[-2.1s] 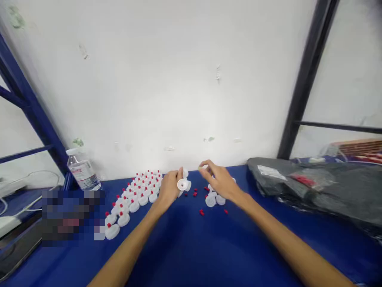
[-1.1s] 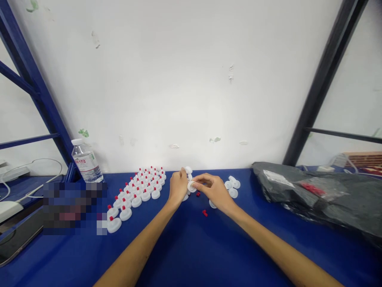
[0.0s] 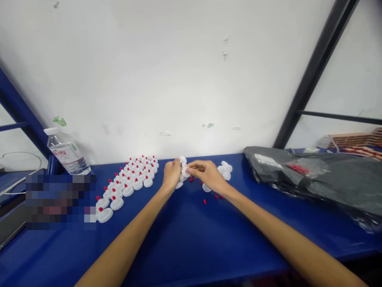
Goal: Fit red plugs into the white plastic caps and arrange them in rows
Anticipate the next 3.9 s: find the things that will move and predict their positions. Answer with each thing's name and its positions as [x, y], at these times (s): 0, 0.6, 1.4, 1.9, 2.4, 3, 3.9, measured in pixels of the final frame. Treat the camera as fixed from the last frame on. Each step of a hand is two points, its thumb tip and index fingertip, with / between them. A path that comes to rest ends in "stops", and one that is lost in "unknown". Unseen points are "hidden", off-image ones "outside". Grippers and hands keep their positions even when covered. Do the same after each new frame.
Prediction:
white plastic spout cap: [186, 171] [192, 166] hidden hidden hidden hidden hidden
left hand: [178, 158]/[181, 169] [180, 156]/[181, 166] [183, 153]/[185, 165] [187, 153]/[188, 168] [183, 155]/[180, 167] [183, 153]/[177, 165] [176, 157]/[177, 165]
right hand: [187, 169]/[184, 169] [194, 164]/[191, 166] [187, 170]/[184, 153] [188, 167]/[187, 159] [192, 164]/[192, 156] [187, 174]/[186, 160] [180, 180]/[180, 167]

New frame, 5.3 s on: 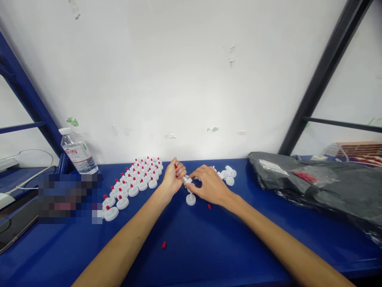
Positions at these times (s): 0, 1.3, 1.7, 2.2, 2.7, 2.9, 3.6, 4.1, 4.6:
left hand: [177, 158]/[175, 166] [181, 162]/[183, 169] [184, 169]/[186, 175] [183, 169]/[185, 176] [184, 168]/[185, 174] [183, 167]/[185, 174] [187, 169]/[188, 176] stops
right hand: [187, 185]/[190, 182] [203, 166]/[201, 170] [211, 164]/[210, 170] [226, 168]/[224, 175] [230, 166]/[227, 172] [229, 166]/[227, 174] [231, 165]/[228, 173] [229, 165]/[227, 175] [227, 166]/[227, 176]

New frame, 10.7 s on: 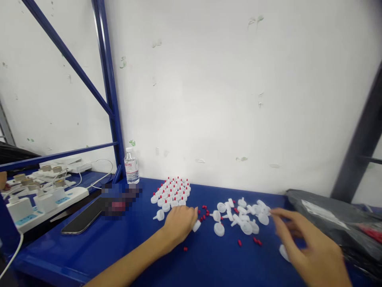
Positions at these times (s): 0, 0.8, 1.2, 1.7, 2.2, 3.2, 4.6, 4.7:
handful of white caps with red plugs: [195, 224] [203, 207] [199, 211] [194, 209] [198, 209] [197, 213] hidden hidden
white plastic spout cap: hidden hidden [204, 205] [206, 222] hidden hidden hidden hidden
left hand: [197, 209]/[191, 219] [202, 193]/[199, 208] [203, 190]/[194, 204] [195, 186]/[193, 199] [199, 186]/[196, 202] [195, 183]/[192, 197] [197, 192]/[203, 206] [197, 192]/[206, 203]

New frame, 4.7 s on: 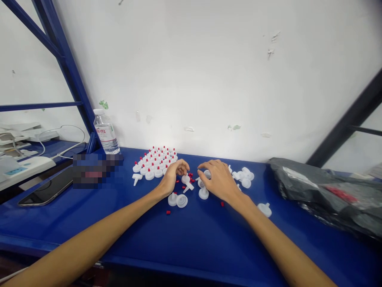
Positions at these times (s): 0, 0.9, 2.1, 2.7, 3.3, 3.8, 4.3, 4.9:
handful of white caps with red plugs: [147, 169] [147, 169] [150, 166] [151, 167] [151, 167] [147, 160] hidden hidden
left hand: [180, 160]/[190, 171] [182, 155]/[194, 156] [161, 163]/[154, 162] [159, 161]/[154, 168] [160, 158]/[149, 168] [152, 147]/[143, 159] unknown
right hand: [200, 171]/[198, 170] [204, 164]/[200, 167] [202, 167]/[198, 169] [200, 170]/[196, 172] [199, 170]/[196, 175] [200, 167]/[198, 173] [205, 159]/[201, 157] [228, 146]/[221, 147]

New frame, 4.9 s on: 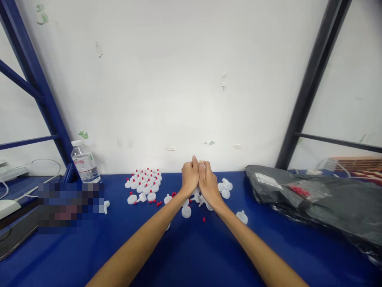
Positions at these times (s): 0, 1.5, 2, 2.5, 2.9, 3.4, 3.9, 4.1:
left hand: [198, 156]/[199, 172] [186, 156]/[188, 158] [184, 161]/[183, 165] [191, 168]/[191, 170] [194, 171]/[190, 177] [191, 175]/[188, 178] [184, 169]/[180, 179] [167, 173]/[163, 177]
right hand: [201, 163]/[197, 165] [198, 184]/[202, 182] [190, 178]/[191, 182] [200, 179]/[203, 181] [200, 174]/[202, 180] [202, 171]/[203, 180] stops

